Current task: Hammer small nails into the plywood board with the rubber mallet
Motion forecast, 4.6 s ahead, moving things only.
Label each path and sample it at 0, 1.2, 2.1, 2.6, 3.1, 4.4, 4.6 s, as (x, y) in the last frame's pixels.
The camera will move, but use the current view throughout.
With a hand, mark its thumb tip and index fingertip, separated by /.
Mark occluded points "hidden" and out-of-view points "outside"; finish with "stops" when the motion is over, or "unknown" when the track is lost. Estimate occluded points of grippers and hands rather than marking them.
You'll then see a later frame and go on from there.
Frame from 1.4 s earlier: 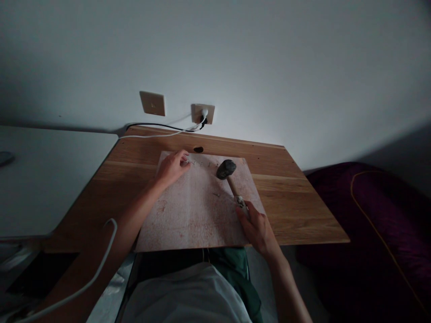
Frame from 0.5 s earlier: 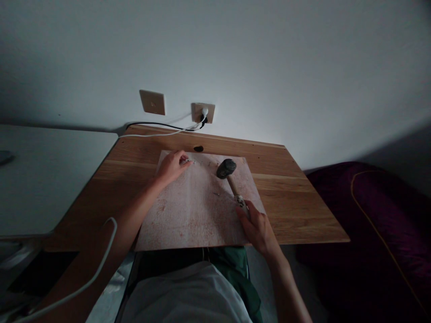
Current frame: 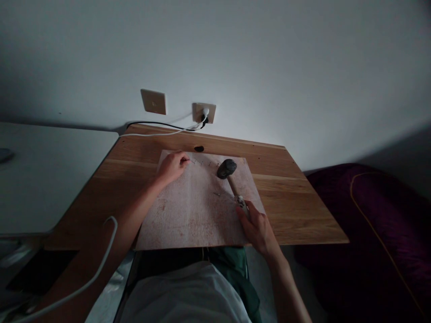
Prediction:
rubber mallet with black head and pale handle: (235, 190) (224, 182) (230, 187) (230, 186) (230, 186) (200, 171) (200, 170)
left hand: (187, 162)/(188, 163) (189, 162)/(188, 163) (210, 189)/(213, 192) (178, 161)/(180, 160) (180, 163)/(183, 160) stops
right hand: (239, 207)/(236, 206) (226, 198)/(224, 199) (235, 202)/(231, 201) (234, 201)/(231, 200) (234, 201)/(232, 201) (200, 186)/(201, 186) (200, 185)/(201, 185)

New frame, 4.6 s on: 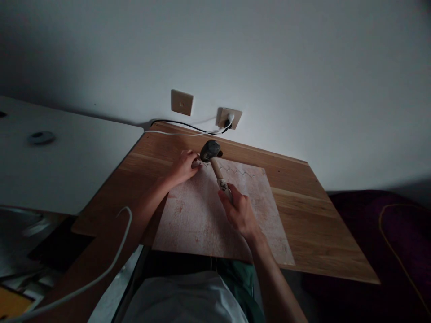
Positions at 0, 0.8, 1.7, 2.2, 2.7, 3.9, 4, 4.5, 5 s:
rubber mallet with black head and pale handle: (219, 175) (224, 181) (240, 200) (255, 219) (247, 212) stops
small metal nail: (200, 161) (202, 162) (210, 165) stops
left hand: (201, 165)/(199, 163) (199, 163)/(198, 165) (202, 168)/(201, 154) (201, 165)/(200, 154) (197, 163)/(199, 155) (190, 158)/(190, 153) stops
right hand: (220, 191)/(219, 191) (226, 199)/(223, 199) (241, 211)/(230, 210) (246, 231)/(234, 227) (231, 242)/(222, 234) (270, 262)/(278, 249) stops

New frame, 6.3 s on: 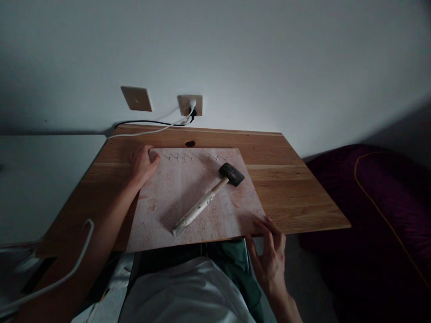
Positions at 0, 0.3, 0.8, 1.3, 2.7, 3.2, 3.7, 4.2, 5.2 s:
plywood board: (196, 193) (196, 193) (196, 193) (196, 193) (206, 196) (218, 199) (228, 193) (257, 185) (273, 184)
left hand: (157, 155)/(154, 149) (153, 153)/(151, 149) (151, 153)/(150, 149) (152, 152)/(151, 148) (160, 156)/(159, 153) (169, 159)/(168, 156) (168, 158)/(167, 155) (170, 161)/(169, 158) (171, 164)/(172, 163)
right hand: (248, 235)/(254, 222) (249, 235)/(254, 222) (248, 235)/(254, 222) (249, 235)/(255, 222) (262, 233)/(265, 220) (154, 272)/(146, 253) (167, 257)/(163, 230) (209, 232)/(205, 210) (229, 217)/(221, 202)

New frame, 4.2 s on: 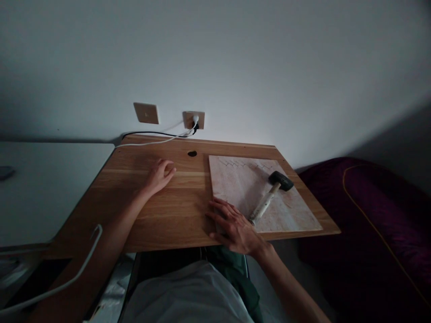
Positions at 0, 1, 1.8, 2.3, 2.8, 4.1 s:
plywood board: (254, 192) (268, 191) (263, 192) (244, 195) (199, 200) (196, 200)
right hand: (210, 236)/(206, 215) (229, 222)/(221, 208) (302, 191)/(305, 186) (283, 194)/(284, 185) (244, 174)/(239, 170) (221, 166)/(225, 169)

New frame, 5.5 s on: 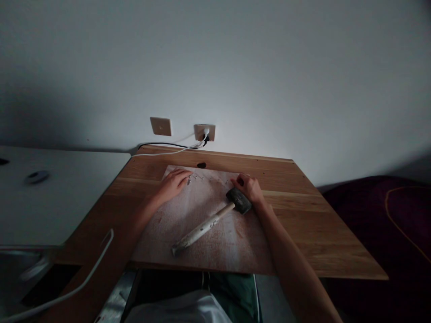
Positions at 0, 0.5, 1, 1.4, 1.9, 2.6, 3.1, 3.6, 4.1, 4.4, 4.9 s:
left hand: (187, 178)/(193, 176) (192, 175)/(194, 177) (199, 178)/(199, 176) (199, 177)/(198, 180) (200, 181)/(195, 181) (205, 177)/(201, 179) (205, 180)/(201, 182) (213, 175)/(210, 178) (210, 182)/(208, 181) (217, 179)/(219, 182) (211, 180)/(206, 185)

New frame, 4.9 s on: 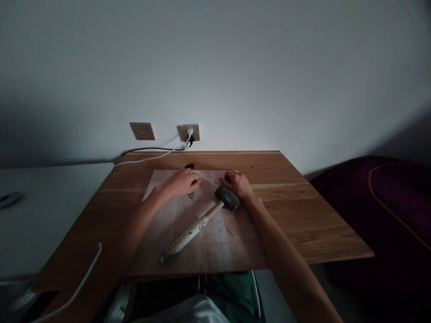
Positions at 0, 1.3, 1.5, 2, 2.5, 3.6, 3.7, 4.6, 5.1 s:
plywood board: (192, 218) (192, 218) (192, 218) (192, 218) (192, 220) (120, 228) (119, 228) (143, 224) (191, 228)
left hand: (199, 181)/(194, 187) (196, 183)/(191, 189) (188, 190)/(185, 190) (167, 221)/(170, 203) (150, 273)/(159, 257) (81, 265)/(79, 254) (83, 251)/(75, 236) (86, 234)/(84, 232) (127, 225)/(128, 222)
right hand: (221, 179)/(225, 183) (223, 175)/(222, 179) (224, 173)/(222, 177) (215, 181)/(212, 178) (250, 217)/(249, 209) (197, 222)/(194, 224) (197, 223)/(196, 222) (206, 222)/(206, 216) (260, 216)/(261, 214)

